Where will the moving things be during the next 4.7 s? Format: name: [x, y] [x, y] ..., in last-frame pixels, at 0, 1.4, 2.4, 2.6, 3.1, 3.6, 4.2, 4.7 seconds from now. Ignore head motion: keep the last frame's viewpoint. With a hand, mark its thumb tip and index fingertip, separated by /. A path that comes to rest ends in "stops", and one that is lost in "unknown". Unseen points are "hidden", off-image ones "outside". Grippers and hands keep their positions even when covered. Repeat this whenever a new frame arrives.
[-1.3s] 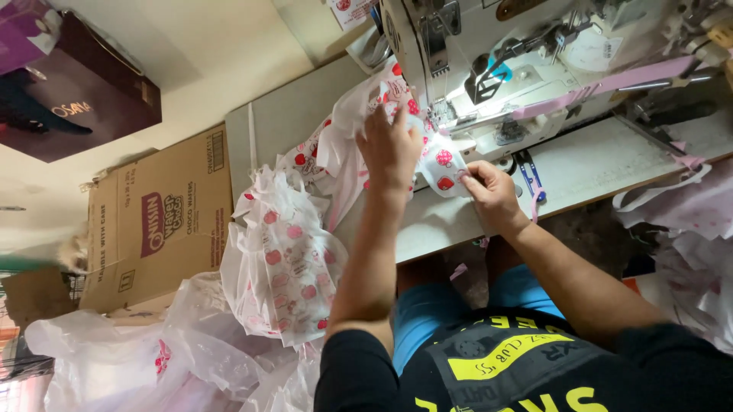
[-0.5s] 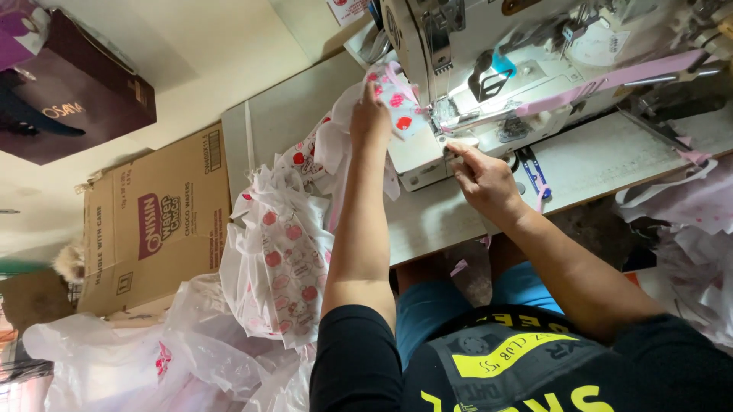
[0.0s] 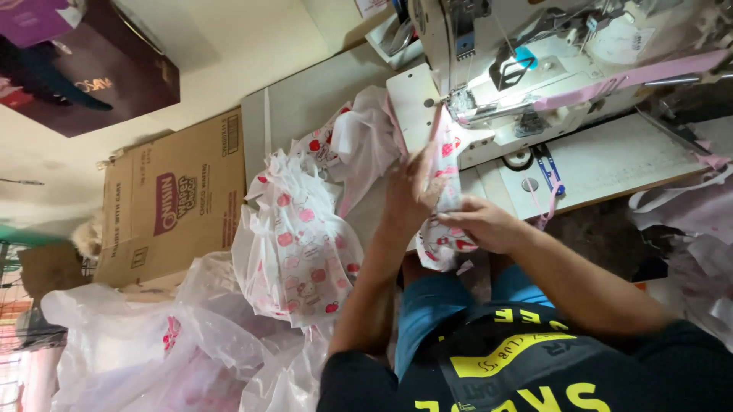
white apple-print garment piece: [441, 200] [432, 204] [454, 164] [454, 167] [460, 171] [459, 166] [464, 196] [460, 182]
left hand: [434, 178]/[435, 146] [458, 163]/[468, 142] [474, 212]/[474, 202] [477, 195]/[479, 178] [450, 161]/[446, 135] [452, 186]/[450, 166] [450, 257]/[464, 243] [441, 249]/[456, 232]
right hand: [447, 212]/[436, 209] [463, 169]/[462, 138] [496, 178]/[502, 184] [491, 179]/[500, 186] [493, 188]/[497, 197] [485, 184]/[484, 189] [497, 203]/[500, 199] [500, 203]/[503, 190]

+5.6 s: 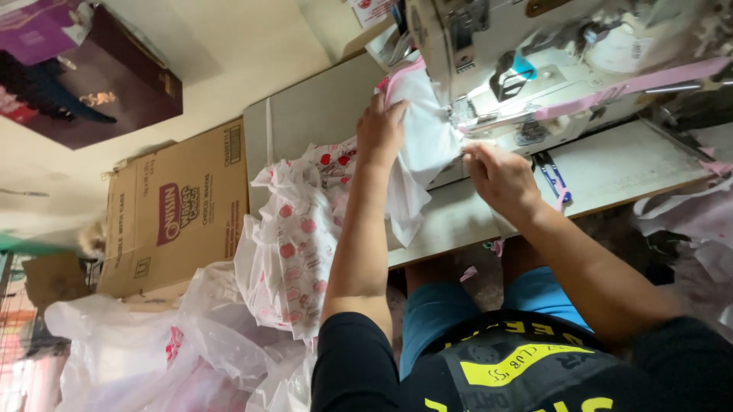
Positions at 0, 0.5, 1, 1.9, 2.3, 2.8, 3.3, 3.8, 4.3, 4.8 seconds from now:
white apple-print garment piece: [415, 143] [397, 120] stops
white apple-print garment piece: hidden [294, 252] [287, 232] [429, 199] [436, 213] [422, 229] [400, 249] [398, 245] [433, 223] [449, 224]
left hand: [394, 121]/[404, 105] [343, 250]/[324, 230] [326, 237]/[324, 236] [302, 251]/[282, 227] [302, 230]/[287, 210] [264, 211]/[261, 198] [339, 195]/[327, 167] [364, 212]/[365, 207] [437, 141]/[437, 131] [472, 167]/[465, 140]
right hand: [468, 161]/[462, 151] [366, 195]/[363, 175] [386, 217]/[379, 195] [467, 197]/[474, 198] [417, 223]/[406, 206] [379, 238]/[387, 238] [442, 245]/[440, 246] [451, 250]/[452, 253] [485, 219]/[486, 224] [523, 212]/[515, 220]

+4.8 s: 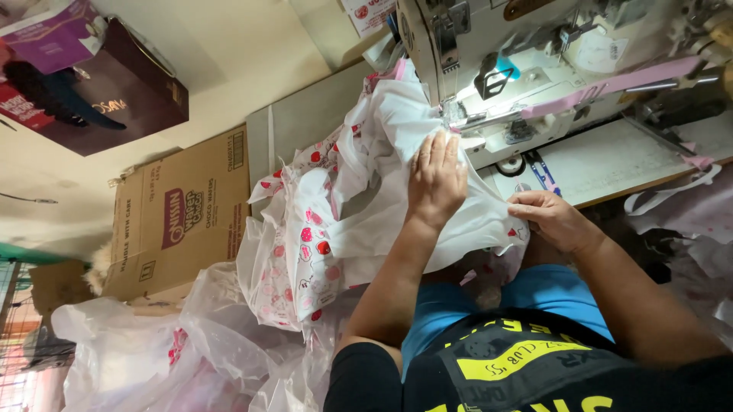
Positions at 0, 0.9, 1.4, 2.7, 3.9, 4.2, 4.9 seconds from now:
white apple-print garment piece: [441, 217] [443, 167] [438, 162] [442, 176] [435, 182] [423, 148] [407, 115]
left hand: [460, 162]/[453, 137] [412, 147]/[399, 126] [459, 244]/[469, 243] [442, 252]/[459, 252] [408, 148]/[406, 150] [426, 120]/[420, 109] [420, 122]/[422, 101]
right hand: [510, 205]/[503, 212] [482, 196]/[484, 205] [487, 207]/[481, 176] [472, 213]/[475, 195] [478, 179]/[475, 189] [470, 175]/[467, 183] [462, 156]/[455, 148]

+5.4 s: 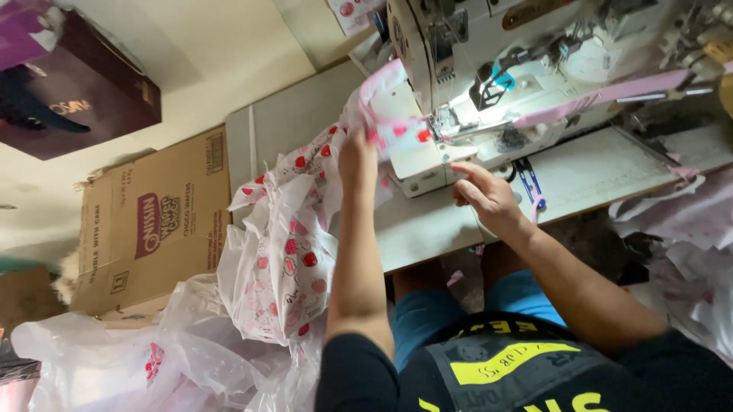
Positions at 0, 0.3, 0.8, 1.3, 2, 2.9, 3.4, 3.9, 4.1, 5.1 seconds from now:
white apple-print garment piece: [384, 120] [423, 223] [469, 217] [418, 244] [407, 207] [424, 175] [435, 191] [436, 177] [431, 189] [392, 152]
left hand: [378, 143]/[375, 137] [427, 197]/[424, 164] [450, 244]/[450, 210] [439, 289]/[449, 269] [422, 178]/[425, 152] [445, 218]/[448, 206] [411, 151]/[408, 131] [447, 236]/[449, 215] [416, 241]/[413, 233] [365, 146]/[376, 137]
right hand: [462, 179]/[450, 166] [431, 211]/[428, 211] [502, 221]/[527, 229] [423, 235]/[427, 235] [431, 220]/[426, 219] [488, 192]/[492, 199] [473, 213]/[470, 219] [465, 197]/[463, 194] [469, 198]/[476, 198] [452, 155]/[447, 159]

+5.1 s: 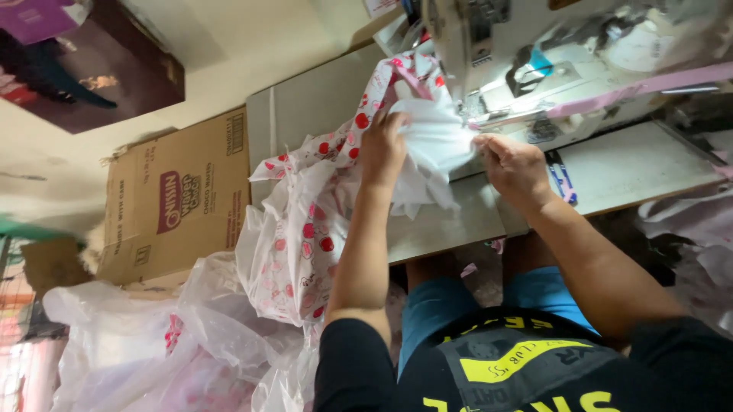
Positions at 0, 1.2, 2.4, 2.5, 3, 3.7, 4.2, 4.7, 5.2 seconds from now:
white apple-print garment piece: [424, 137] [401, 106] [401, 106] [401, 106] [401, 106] [401, 106] [401, 106] hidden hidden
white apple-print garment piece: hidden [319, 249] [435, 213] [457, 210] [461, 220] [465, 219] [475, 198] [455, 172] [467, 159]
left hand: [393, 130]/[405, 122] [293, 258]/[288, 239] [386, 152]/[382, 143] [446, 151]/[448, 130] [445, 167]/[446, 144] [457, 171]/[464, 149] [466, 146]/[455, 130] [424, 175]/[407, 151] [444, 169]/[449, 152]
right hand: [484, 143]/[479, 147] [309, 215]/[320, 168] [468, 228]/[468, 227] [481, 212]/[474, 206] [502, 219]/[502, 225] [505, 229]/[500, 235] [509, 200]/[509, 209] [503, 212]/[501, 220] [491, 172]/[487, 161]

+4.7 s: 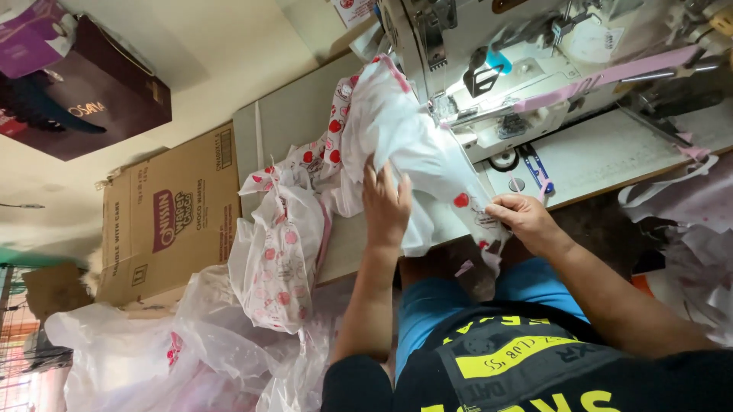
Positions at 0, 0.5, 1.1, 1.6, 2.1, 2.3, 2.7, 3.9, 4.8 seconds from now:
white apple-print garment piece: [435, 172] [444, 159] [453, 179] [456, 193] [435, 183] [425, 161] [420, 142] [434, 204] [360, 214]
left hand: [406, 177]/[388, 155] [422, 170]/[426, 153] [446, 237]/[454, 230] [423, 242]/[440, 237] [404, 157]/[399, 149] [403, 124]/[403, 117] [444, 154]/[430, 140] [425, 184]/[422, 156] [385, 235]/[389, 235]
right hand: [483, 207]/[483, 215] [469, 170]/[464, 159] [561, 166]/[550, 169] [498, 204]/[494, 213] [473, 175]/[472, 182] [468, 165]/[465, 173] [472, 175]/[465, 159] [437, 204]/[427, 197] [408, 222]/[409, 210]

